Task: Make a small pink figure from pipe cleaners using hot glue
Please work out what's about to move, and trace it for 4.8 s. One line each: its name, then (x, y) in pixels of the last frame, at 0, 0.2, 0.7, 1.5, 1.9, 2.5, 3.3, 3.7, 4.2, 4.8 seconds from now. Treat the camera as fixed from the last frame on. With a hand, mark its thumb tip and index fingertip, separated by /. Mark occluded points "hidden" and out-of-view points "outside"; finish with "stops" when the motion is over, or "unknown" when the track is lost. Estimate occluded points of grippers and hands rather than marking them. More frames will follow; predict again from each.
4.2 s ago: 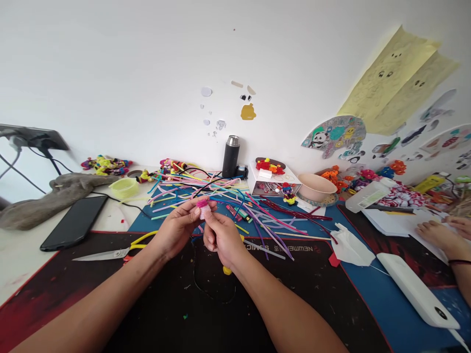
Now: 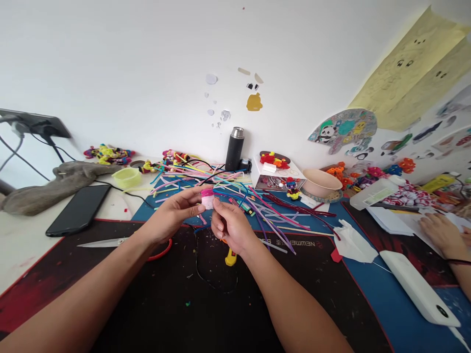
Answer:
small pink pipe cleaner figure: (208, 199) (207, 198) (207, 199) (207, 198) (205, 202) (202, 204) (203, 207) (205, 210) stops
left hand: (208, 206)/(213, 188) (209, 207)/(213, 189) (211, 205)/(214, 192) (211, 204)/(213, 195) (210, 204)/(214, 191) (203, 198)/(206, 193) (205, 200)/(205, 196) (208, 204)/(206, 200) stops
right hand: (213, 197)/(220, 221) (213, 197)/(220, 221) (213, 197)/(219, 222) (211, 199)/(219, 219) (210, 200)/(218, 219) (208, 201)/(215, 220) (215, 197)/(214, 201) (213, 199)/(214, 205) stops

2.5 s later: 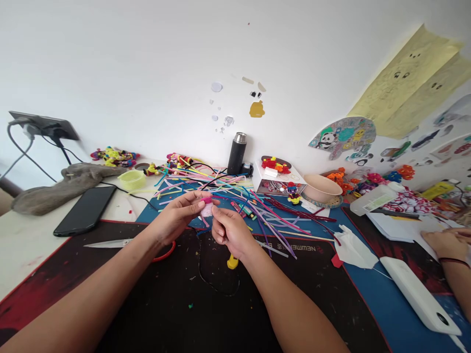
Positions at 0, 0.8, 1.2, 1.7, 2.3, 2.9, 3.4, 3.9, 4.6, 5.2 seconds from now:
right hand: (212, 205)/(218, 223) (219, 200)/(218, 204) (217, 202)/(217, 208) (214, 204)/(217, 209) (215, 203)/(217, 208) (217, 200)/(213, 207) (211, 204)/(210, 212) (206, 207)/(207, 214) stops

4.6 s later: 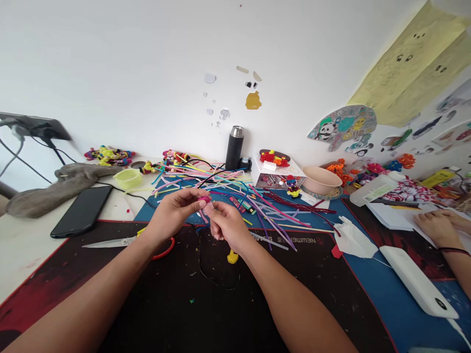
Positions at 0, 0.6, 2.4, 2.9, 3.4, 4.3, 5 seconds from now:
small pink pipe cleaner figure: (207, 205) (204, 208) (209, 200) (206, 204) (209, 201) (204, 207) (195, 200)
left hand: (210, 201)/(208, 196) (209, 202)/(209, 196) (117, 200)/(85, 199) (122, 197)/(101, 196) (207, 196)/(206, 193) (208, 201)/(210, 201) (196, 195)/(199, 195)
right hand: (204, 203)/(205, 211) (206, 204)/(202, 212) (212, 199)/(208, 210) (208, 201)/(205, 211) (209, 199)/(209, 210) (208, 203)/(211, 218) (213, 197)/(210, 208)

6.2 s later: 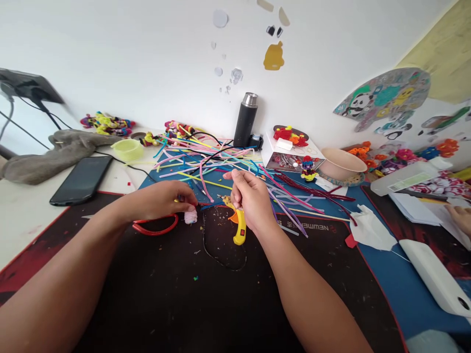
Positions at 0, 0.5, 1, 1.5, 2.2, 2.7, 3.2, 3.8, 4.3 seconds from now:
small pink pipe cleaner figure: (190, 215) (191, 212) (191, 212) (200, 177) (208, 181) (209, 179) stops
left hand: (197, 206)/(197, 209) (194, 192)/(187, 194) (193, 225)/(193, 207) (203, 187)/(200, 172) (207, 189)/(214, 170) (207, 188)/(214, 172) (212, 188)/(215, 169) stops
right hand: (232, 164)/(226, 180) (231, 166)/(226, 180) (225, 172)/(220, 184) (218, 175)/(213, 186) (210, 181)/(204, 188) (213, 179)/(210, 192) (215, 178)/(223, 201) (217, 177)/(223, 198) (218, 177)/(216, 190)

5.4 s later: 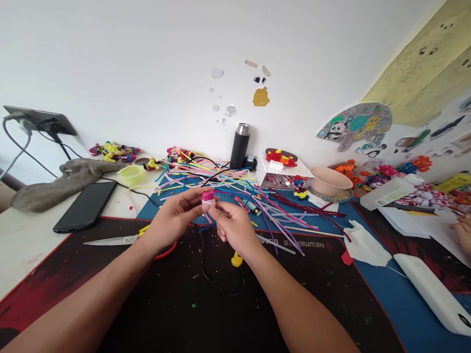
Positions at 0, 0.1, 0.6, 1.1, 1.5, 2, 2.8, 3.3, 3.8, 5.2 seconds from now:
left hand: (216, 205)/(217, 192) (218, 205)/(217, 192) (217, 205)/(216, 192) (214, 204)/(216, 190) (210, 202)/(208, 195) (214, 206)/(207, 197) (220, 211)/(209, 202) (220, 209)/(209, 199) (219, 211)/(211, 203) (212, 201)/(215, 187)
right hand: (206, 205)/(202, 208) (207, 205)/(203, 209) (208, 204)/(211, 218) (207, 203)/(205, 210) (204, 208)/(204, 211) (217, 197)/(212, 205) (216, 200)/(217, 209) (223, 194)/(220, 205) (222, 195)/(227, 208) (218, 197)/(223, 219)

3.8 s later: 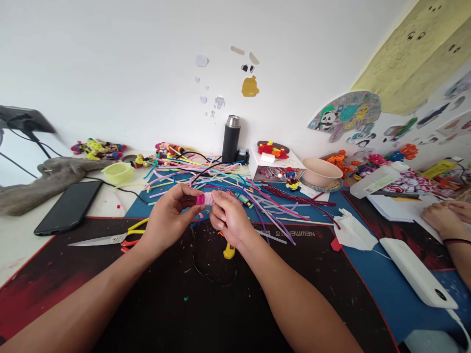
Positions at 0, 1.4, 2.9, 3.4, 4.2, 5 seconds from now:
left hand: (209, 206)/(200, 197) (200, 195)/(203, 181) (206, 199)/(211, 195) (207, 198)/(214, 189) (207, 197)/(213, 195) (206, 196)/(207, 189)
right hand: (211, 189)/(217, 202) (205, 191)/(212, 214) (205, 193)/(203, 206) (204, 193)/(206, 208) stops

